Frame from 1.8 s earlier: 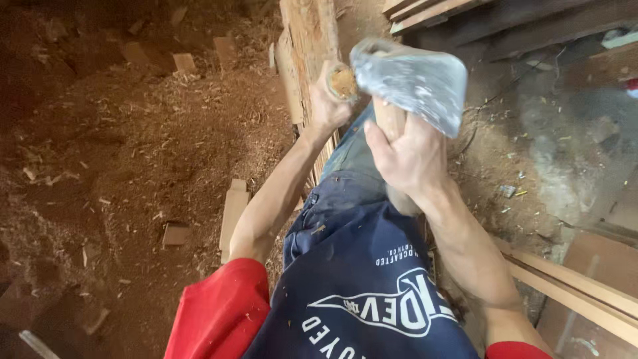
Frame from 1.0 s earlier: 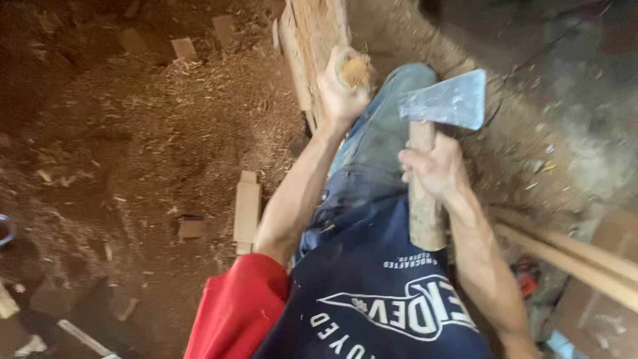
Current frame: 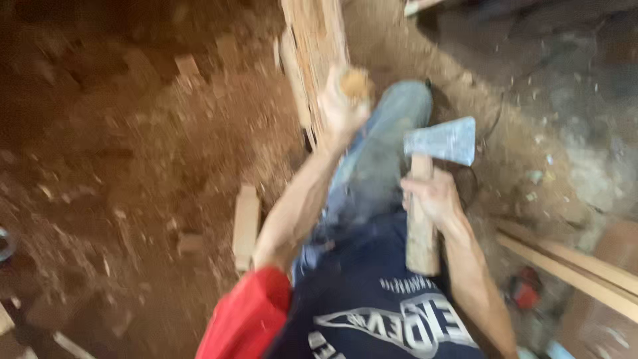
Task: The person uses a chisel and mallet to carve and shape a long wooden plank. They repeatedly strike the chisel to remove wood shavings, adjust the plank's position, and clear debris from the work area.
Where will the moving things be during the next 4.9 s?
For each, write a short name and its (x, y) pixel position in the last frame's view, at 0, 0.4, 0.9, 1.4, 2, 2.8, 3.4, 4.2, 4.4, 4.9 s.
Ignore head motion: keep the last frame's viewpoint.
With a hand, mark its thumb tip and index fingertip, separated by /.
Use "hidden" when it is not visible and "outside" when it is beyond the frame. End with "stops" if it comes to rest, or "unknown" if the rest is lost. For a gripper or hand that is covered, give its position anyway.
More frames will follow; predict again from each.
steel hatchet with wooden handle: (425, 172) (425, 176) (428, 185) (443, 164) (394, 91) (424, 161) (414, 166) (377, 76) (399, 76) (420, 82)
chisel with frayed wooden handle: (352, 88) (338, 61) (320, 77) (345, 87) (351, 83) (338, 65) (307, 38) (354, 95) (335, 65) (343, 54)
left hand: (365, 88)/(358, 83) (354, 77)/(350, 81) (334, 47)/(329, 52) (365, 75)/(351, 67) (371, 84)/(361, 66) (346, 69)/(343, 63) (337, 35)/(329, 41) (376, 88)/(355, 61) (351, 52)/(338, 37) (362, 52)/(347, 29)
right hand: (403, 185)/(407, 182) (404, 188)/(406, 187) (406, 191)/(407, 190) (417, 178)/(421, 173) (379, 117)/(395, 94) (401, 172)/(405, 171) (394, 177)/(398, 176) (369, 100)/(382, 85) (379, 108)/(392, 99) (388, 106)/(401, 95)

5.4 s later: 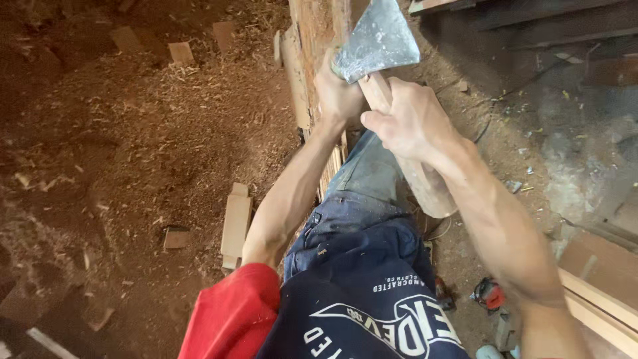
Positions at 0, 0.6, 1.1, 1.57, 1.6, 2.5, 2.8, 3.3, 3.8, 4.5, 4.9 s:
steel hatchet with wooden handle: (379, 90) (436, 157) (425, 203) (443, 210) (447, 212) (414, 227) (381, 217) (439, 208) (412, 198) (470, 170) (399, 152)
chisel with frayed wooden handle: (339, 68) (361, 95) (309, 96) (337, 129) (338, 131) (348, 143) (344, 157) (366, 115) (346, 93) (359, 104) (365, 111)
left hand: (366, 65)/(352, 45) (362, 69)/(357, 56) (333, 104)/(326, 84) (367, 119)/(351, 113) (367, 122)/(352, 115) (374, 151)/(360, 132) (372, 152)/(360, 147) (371, 103)/(369, 97) (368, 52)/(367, 44) (383, 102)/(368, 93) (387, 125)/(371, 98)
right hand: (367, 114)/(377, 97) (414, 166)/(415, 165) (406, 210)/(408, 211) (418, 222)/(421, 218) (420, 224)/(424, 219) (387, 239)/(386, 207) (368, 218)/(366, 197) (412, 199)/(415, 200) (394, 208)/(399, 207) (427, 189)/(437, 170) (380, 165)/(382, 136)

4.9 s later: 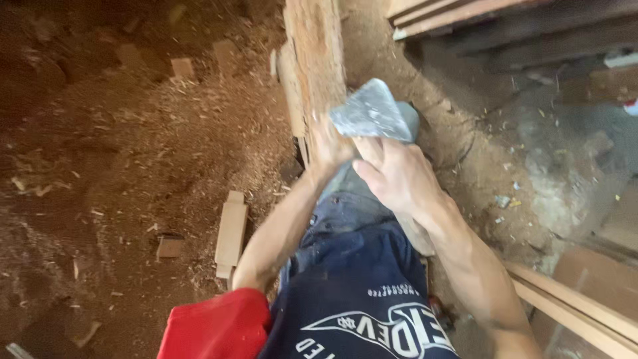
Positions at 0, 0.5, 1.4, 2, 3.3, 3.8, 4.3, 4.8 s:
steel hatchet with wooden handle: (374, 145) (386, 132) (427, 177) (410, 78) (395, 150) (386, 136) (398, 129) (399, 137)
chisel with frayed wooden handle: (345, 112) (351, 120) (390, 148) (396, 20) (404, 176) hidden hidden hidden
long grooved wooden plank with mortises: (317, 194) (317, 194) (317, 194) (371, 165) (334, 295) (328, 335) outside (178, 319)
left hand: (364, 125)/(351, 100) (369, 113)/(360, 88) (415, 138)/(405, 133) (383, 155)/(372, 126) outside outside outside (198, 329)/(171, 347)
right hand: (357, 156)/(359, 131) (374, 142)/(386, 114) (431, 159)/(408, 175) (402, 92)/(408, 95) (380, 150)/(385, 158) (374, 118)/(376, 126) (385, 113)/(385, 123) (386, 123)/(389, 134)

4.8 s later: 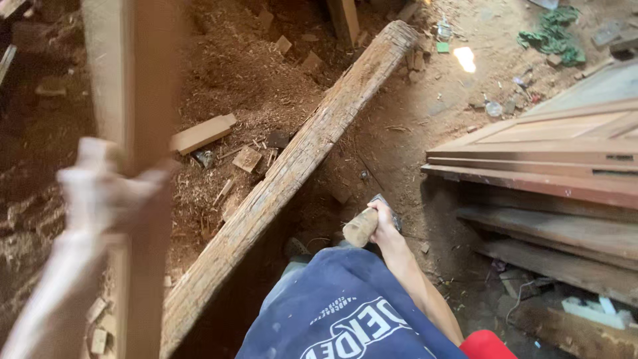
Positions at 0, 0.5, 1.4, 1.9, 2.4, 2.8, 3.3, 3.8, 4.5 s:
steel hatchet with wooden handle: (371, 218) (370, 239) (356, 206) (347, 179) (342, 197) (342, 201) (335, 175) (337, 184) (354, 196)
chisel with frayed wooden handle: hidden hidden (337, 219) (330, 196) (325, 214) (326, 217) (318, 193) (319, 199) (333, 206)
long grooved wooden plank with mortises: (138, 170) (230, 199) (222, 196) (243, 152) (237, 137) (222, 138) (238, 136) (257, 150) (286, 156)
left hand: (159, 176)/(126, 171) (237, 222)/(223, 214) (249, 218)/(232, 202) (298, 169)/(290, 150) (295, 164)/(293, 152) (295, 165)/(297, 151) (293, 173)/(289, 154) (296, 182)/(294, 161) (282, 188)/(282, 168)
right hand: (370, 202)/(367, 211) (377, 225)/(369, 229) (357, 192)/(350, 198) (343, 175)/(337, 178) (341, 190)/(333, 197) (340, 194)/(333, 201) (334, 171)/(326, 177) (335, 179)/(328, 185) (355, 192)/(344, 192)

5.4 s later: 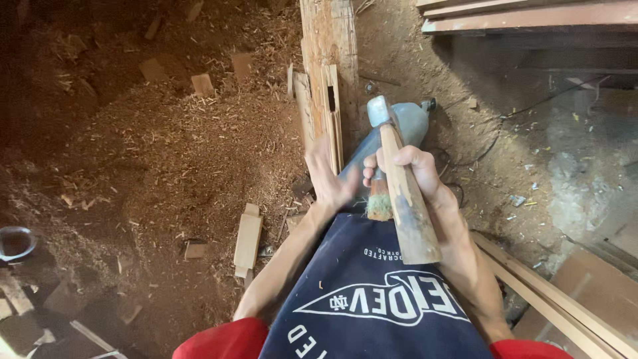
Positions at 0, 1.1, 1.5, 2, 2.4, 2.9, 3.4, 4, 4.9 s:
steel hatchet with wooden handle: (396, 165) (423, 170) (456, 108) (405, 116) (416, 124) (436, 105) (434, 129) (361, 68) (408, 112)
chisel with frayed wooden handle: (380, 184) (336, 70) (347, 80) (343, 60) (322, 77) (341, 62) (342, 57) (333, 48) (335, 42)
left hand: (356, 165)/(334, 135) (363, 73)/(346, 56) (351, 95)/(359, 69) (354, 64)/(352, 46) (346, 74)/(338, 54) (356, 71)/(346, 45) (355, 63)/(340, 24) (350, 54)/(346, 23) (348, 36)/(337, 22)
right hand: (395, 156)/(381, 161) (421, 168)/(397, 164) (403, 134)/(413, 116) (381, 129)/(387, 109) (390, 136)/(393, 133) (398, 127)/(402, 118) (386, 65)/(393, 59) (344, 68)/(354, 52) (387, 118)/(391, 123)

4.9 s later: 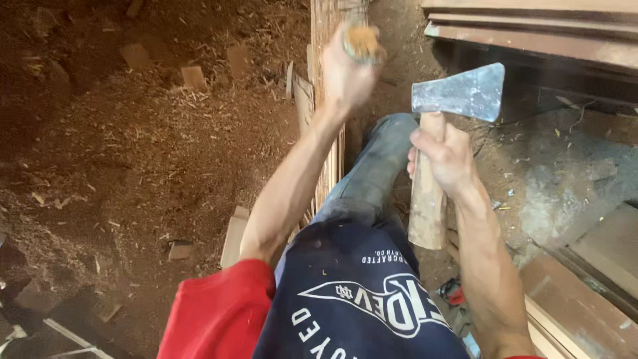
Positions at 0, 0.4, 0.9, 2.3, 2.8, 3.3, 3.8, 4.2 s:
steel hatchet with wooden handle: (437, 128) (436, 128) (482, 112) (440, 181) (487, 128) (431, 62) (412, 63) (438, 52)
chisel with frayed wooden handle: (361, 46) (367, 26) (357, 19) (371, 67) (356, 52) (359, 37) (354, 40) (351, 26)
left hand: (376, 40)/(364, 24) (391, 20)/(370, 2) (372, 30)/(359, 7) outside/(389, 24) (381, 42)/(368, 26) (381, 33)/(367, 9) (376, 36)/(363, 14) (373, 38)/(360, 13)
right hand: (415, 133)/(416, 137) (413, 137)/(413, 140) (459, 60)/(459, 66) (423, 178)/(422, 182) (453, 139)/(452, 132) (406, 74)/(412, 69) (385, 81)/(397, 60) (399, 59)/(413, 35)

